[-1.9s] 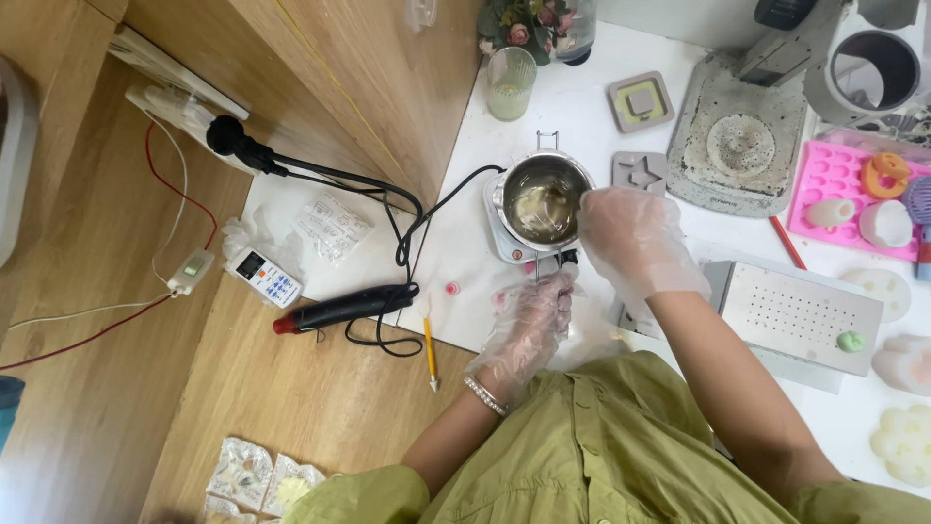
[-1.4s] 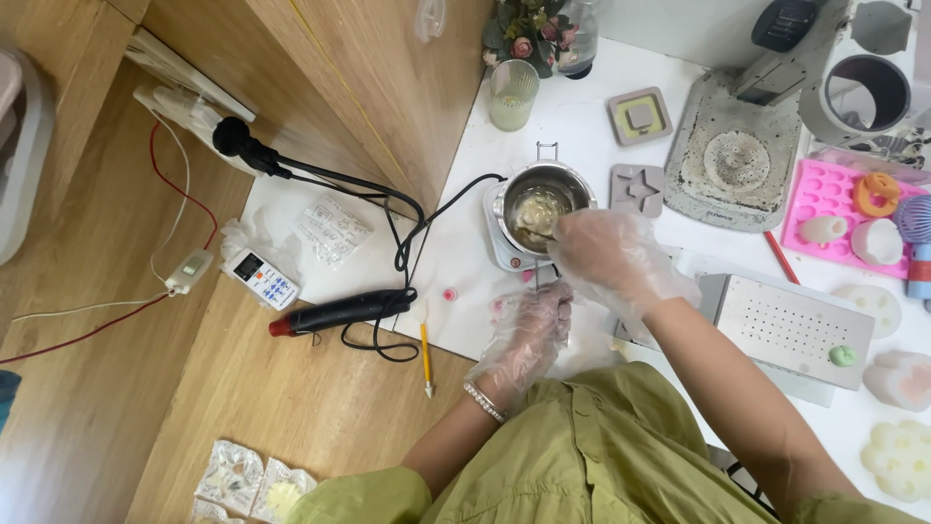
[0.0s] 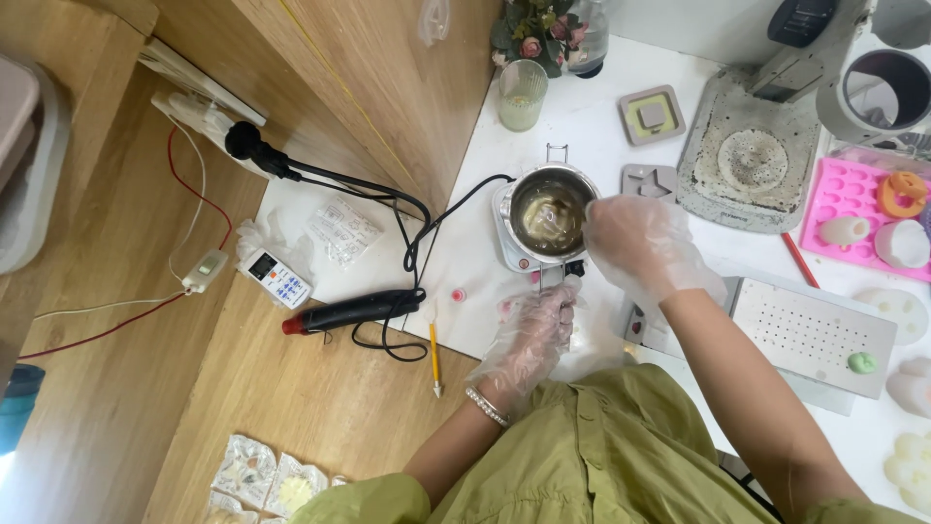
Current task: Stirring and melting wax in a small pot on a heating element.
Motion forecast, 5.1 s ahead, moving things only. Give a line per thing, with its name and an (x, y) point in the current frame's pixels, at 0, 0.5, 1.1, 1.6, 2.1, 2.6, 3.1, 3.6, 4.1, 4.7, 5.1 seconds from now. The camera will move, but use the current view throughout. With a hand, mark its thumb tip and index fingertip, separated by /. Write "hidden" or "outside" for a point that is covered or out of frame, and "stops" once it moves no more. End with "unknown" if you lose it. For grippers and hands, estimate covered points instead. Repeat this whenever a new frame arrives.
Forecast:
metal stirring spoon: (575, 223) (558, 225) (568, 221) (571, 240) (577, 217) (558, 233) (565, 249) (587, 226) stops
right hand: (591, 222)/(603, 240) (586, 227)/(604, 248) (590, 228)/(605, 239) (593, 228)/(606, 244) (591, 225)/(605, 242) (575, 243)/(599, 263) (580, 263)/(597, 282) (602, 238)/(618, 266) (595, 239)/(611, 260) (603, 251)/(612, 264) (608, 248)/(613, 260)

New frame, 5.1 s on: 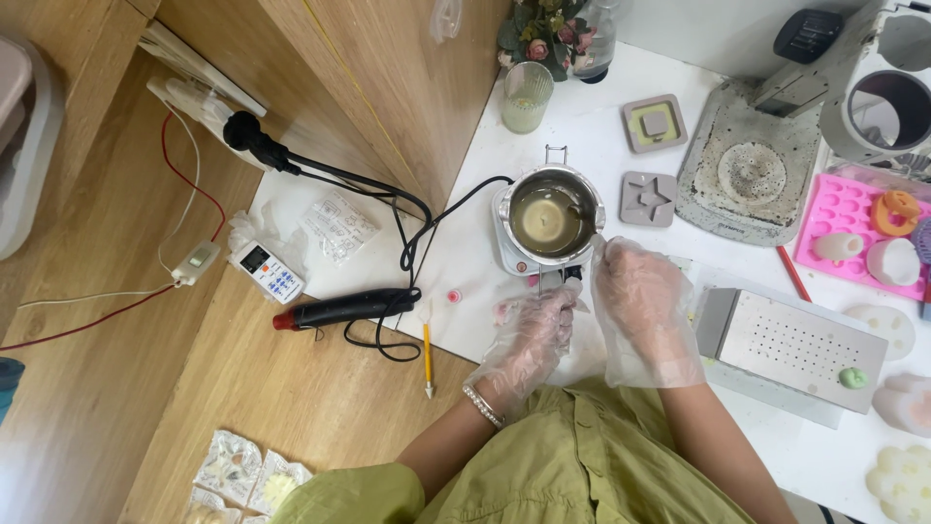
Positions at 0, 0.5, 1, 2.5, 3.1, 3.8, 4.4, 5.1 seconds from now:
metal stirring spoon: (588, 226) (593, 213) (590, 214) (591, 214) (592, 221) (591, 217) (581, 216) (585, 205)
right hand: (608, 254)/(613, 266) (612, 225)/(623, 246) (603, 227)/(620, 249) (610, 226)/(624, 249) (609, 233)/(625, 260) (608, 230)/(622, 247) (601, 213)/(616, 232) (602, 206)/(619, 228)

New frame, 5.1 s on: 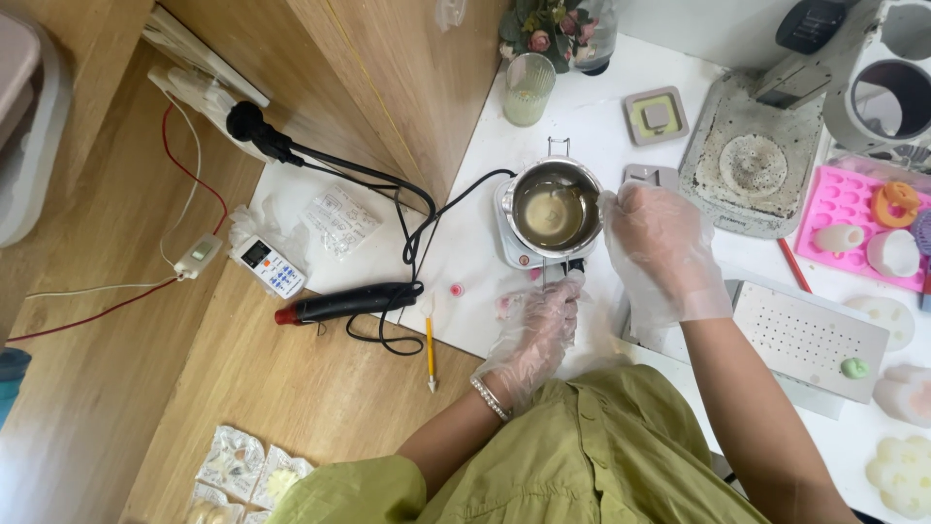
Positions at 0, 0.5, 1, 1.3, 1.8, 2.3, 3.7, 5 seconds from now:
right hand: (605, 197)/(622, 219) (609, 201)/(633, 230) (604, 213)/(624, 234) (609, 206)/(629, 231) (614, 202)/(630, 224) (605, 211)/(630, 239) (609, 205)/(634, 228) (596, 215)/(615, 231)

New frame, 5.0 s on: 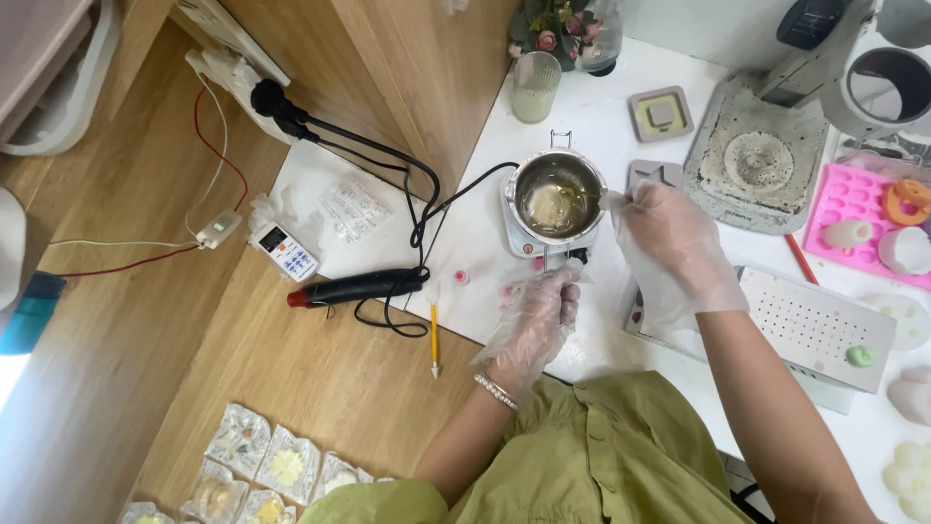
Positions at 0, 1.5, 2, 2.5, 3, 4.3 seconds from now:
metal stirring spoon: (594, 195) (572, 239) (575, 229) (577, 221) (575, 213) (594, 206)
right hand: (608, 206)/(626, 223) (587, 260)/(606, 282) (591, 249)/(611, 272) (590, 231)/(613, 258) (587, 227)/(609, 253) (608, 209)/(636, 233)

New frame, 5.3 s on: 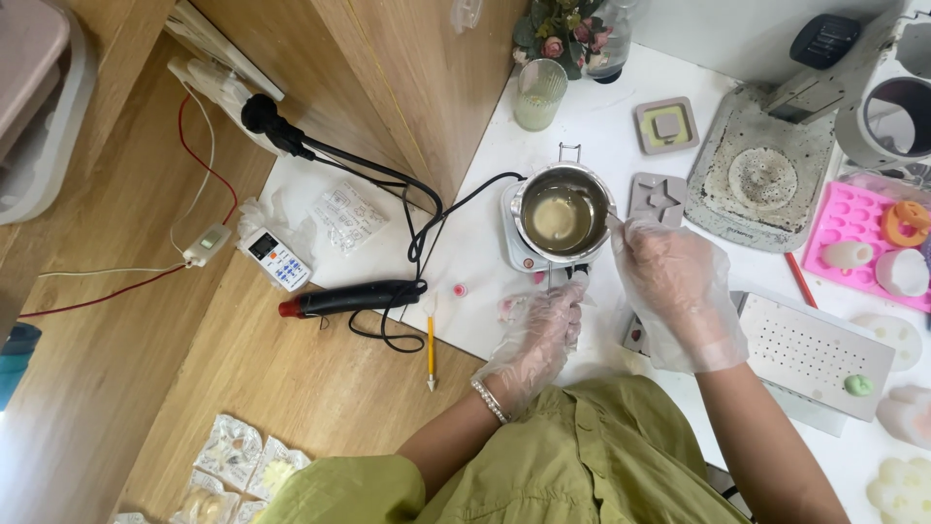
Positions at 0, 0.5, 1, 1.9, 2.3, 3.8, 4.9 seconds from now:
metal stirring spoon: (602, 210) (604, 207) (601, 208) (590, 220) (569, 234) (566, 214) (570, 205)
right hand: (613, 230)/(634, 252) (616, 232)/(634, 249) (623, 226)/(637, 245) (606, 223)/(625, 261) (595, 241)/(611, 277) (585, 229)/(609, 249) (591, 222)/(611, 230)

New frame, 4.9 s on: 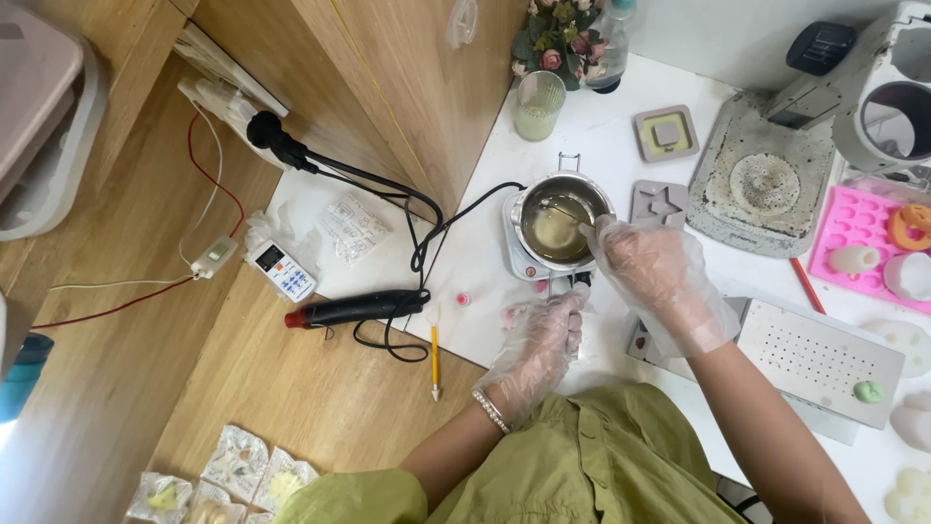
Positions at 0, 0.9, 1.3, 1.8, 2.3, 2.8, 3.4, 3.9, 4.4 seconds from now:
metal stirring spoon: (572, 217) (589, 205) (594, 197) (594, 212) (598, 201) (588, 213) stops
right hand: (592, 233)/(612, 241) (603, 212)/(637, 222) (609, 199)/(647, 216) (608, 215)/(641, 236) (613, 205)/(643, 227) (604, 225)/(631, 251) (600, 225)/(625, 241) (604, 222)/(628, 241) (597, 222)/(621, 247)

